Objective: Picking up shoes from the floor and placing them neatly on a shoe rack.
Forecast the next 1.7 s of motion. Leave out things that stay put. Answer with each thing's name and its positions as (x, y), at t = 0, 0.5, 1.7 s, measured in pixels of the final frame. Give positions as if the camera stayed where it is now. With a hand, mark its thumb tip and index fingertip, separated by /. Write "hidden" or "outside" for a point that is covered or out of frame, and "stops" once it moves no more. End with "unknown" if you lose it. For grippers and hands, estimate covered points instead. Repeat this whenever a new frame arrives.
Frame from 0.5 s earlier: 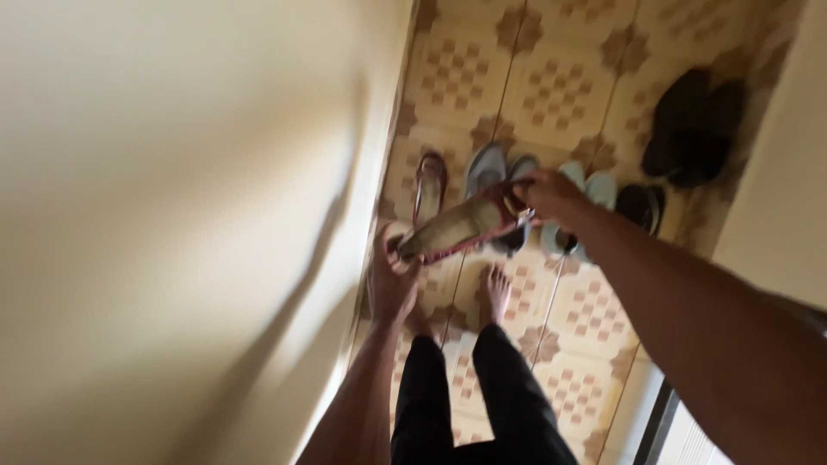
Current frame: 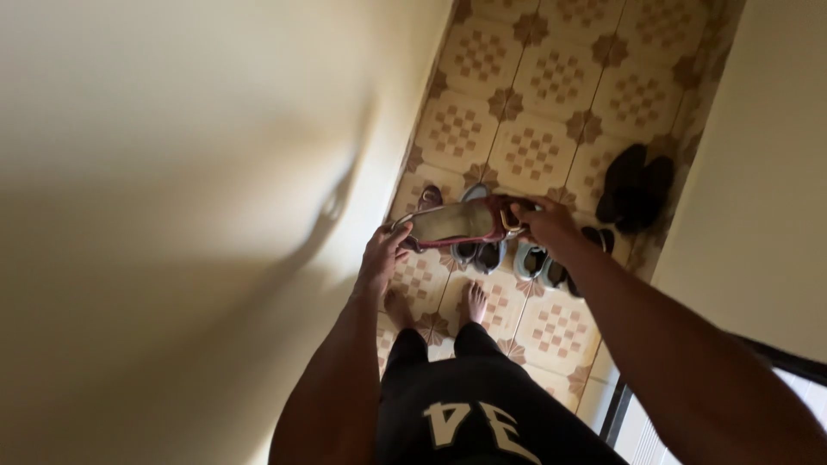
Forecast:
maroon flat shoe with buckle: (465, 222) (480, 254) (435, 266)
left hand: (409, 224)/(403, 225) (412, 246)/(411, 257) (350, 283)/(368, 298)
right hand: (513, 206)/(517, 202) (537, 237)/(540, 231) (483, 232)/(498, 214)

